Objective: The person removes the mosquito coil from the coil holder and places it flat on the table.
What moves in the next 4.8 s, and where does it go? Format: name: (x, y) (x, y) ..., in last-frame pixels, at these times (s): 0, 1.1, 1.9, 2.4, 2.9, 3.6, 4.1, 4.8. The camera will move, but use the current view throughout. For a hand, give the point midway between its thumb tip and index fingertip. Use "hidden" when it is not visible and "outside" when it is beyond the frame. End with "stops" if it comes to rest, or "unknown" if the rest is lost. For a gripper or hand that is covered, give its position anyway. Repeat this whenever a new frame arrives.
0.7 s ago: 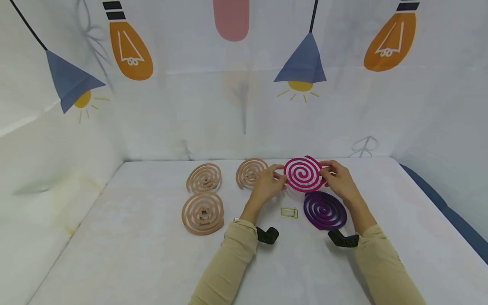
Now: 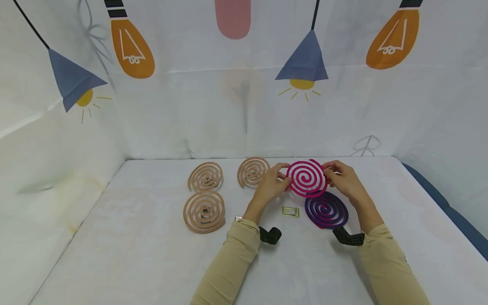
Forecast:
pink mosquito coil: (307, 178) (313, 184) (319, 195) (321, 200) (323, 202) (324, 205) stops
left hand: (292, 173) (298, 178) (306, 187) (307, 191) (308, 192) (311, 195) stops
right hand: (327, 170) (328, 172) (329, 180) (330, 184) (331, 186) (335, 190) (336, 193) (336, 195)

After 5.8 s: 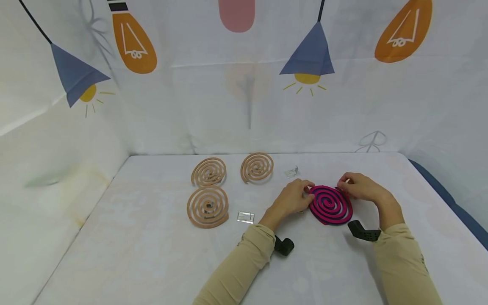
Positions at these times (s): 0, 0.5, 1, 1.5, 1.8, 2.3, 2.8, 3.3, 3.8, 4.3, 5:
left hand: (317, 192) (317, 192) (312, 187) (301, 176) (293, 170) (272, 162) (257, 159) (255, 158) (251, 159) stops
right hand: (341, 186) (341, 181) (336, 176) (332, 173) (329, 171) (322, 171) (308, 168) (299, 168) (291, 168) (282, 168) (274, 168)

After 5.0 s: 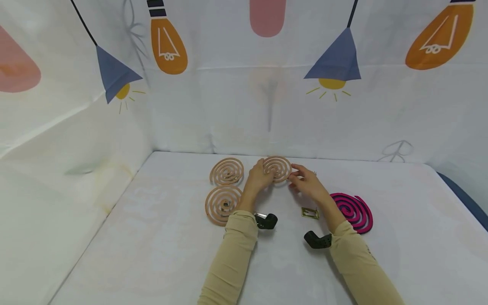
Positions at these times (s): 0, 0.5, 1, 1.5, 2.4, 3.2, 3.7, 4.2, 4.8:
tan mosquito coil: (276, 169) (276, 169) (279, 167) (287, 168) (302, 175) (310, 178) (313, 180) (322, 183) (329, 187)
left hand: (269, 164) (270, 162) (270, 159) (273, 160) (287, 165) (296, 169) (299, 172) (306, 176) (313, 181)
right hand: (292, 172) (293, 171) (297, 168) (305, 166) (321, 168) (328, 170) (330, 170) (337, 172) (343, 175)

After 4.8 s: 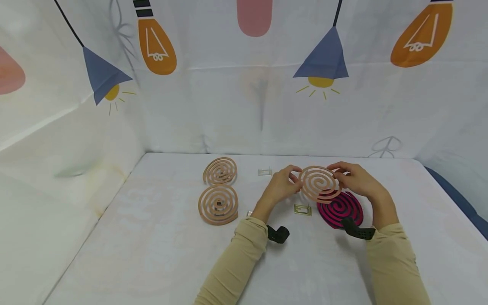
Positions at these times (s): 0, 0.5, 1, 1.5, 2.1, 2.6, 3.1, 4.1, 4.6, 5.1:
tan mosquito coil: (319, 184) (326, 189) (335, 197) (338, 202) stops
left hand: (304, 178) (309, 184) (317, 192) (321, 194) (321, 196) (323, 196) (321, 194) (292, 181) (272, 178) (242, 177)
right hand: (333, 172) (339, 179) (347, 185) (351, 189) (350, 192) (348, 185) (332, 177) (310, 168) (291, 170) (275, 179)

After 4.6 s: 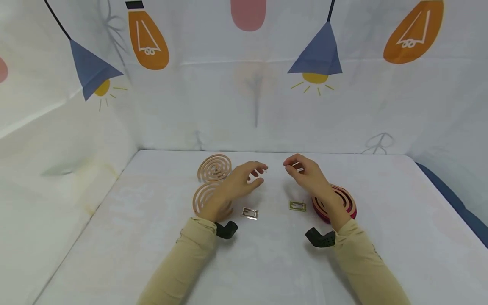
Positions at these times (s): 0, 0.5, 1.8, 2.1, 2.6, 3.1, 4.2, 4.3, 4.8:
tan mosquito coil: (212, 201) (212, 201) (212, 201) (212, 202) (213, 203) (214, 199) (233, 192) (236, 191) (250, 188)
left hand: (267, 175) (237, 174) (200, 187) (200, 188) (199, 188) (199, 186) (220, 181) (222, 181) (236, 179)
right hand: (286, 167) (270, 176) (232, 198) (231, 198) (231, 198) (231, 195) (249, 185) (252, 185) (266, 180)

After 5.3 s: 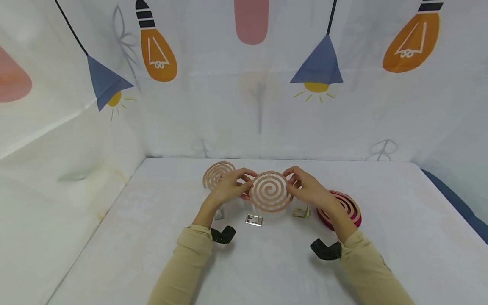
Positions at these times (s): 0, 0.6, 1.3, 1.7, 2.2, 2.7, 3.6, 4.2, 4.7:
tan mosquito coil: (270, 191) (282, 193) (294, 193) (299, 192) (308, 191) (317, 194) (332, 200) (336, 202) (338, 204)
left hand: (255, 181) (268, 184) (279, 184) (285, 182) (295, 185) (302, 186) (316, 193) (321, 195) (323, 197)
right hand: (286, 182) (298, 184) (310, 182) (316, 182) (325, 181) (331, 183) (341, 186) (346, 189) (349, 192)

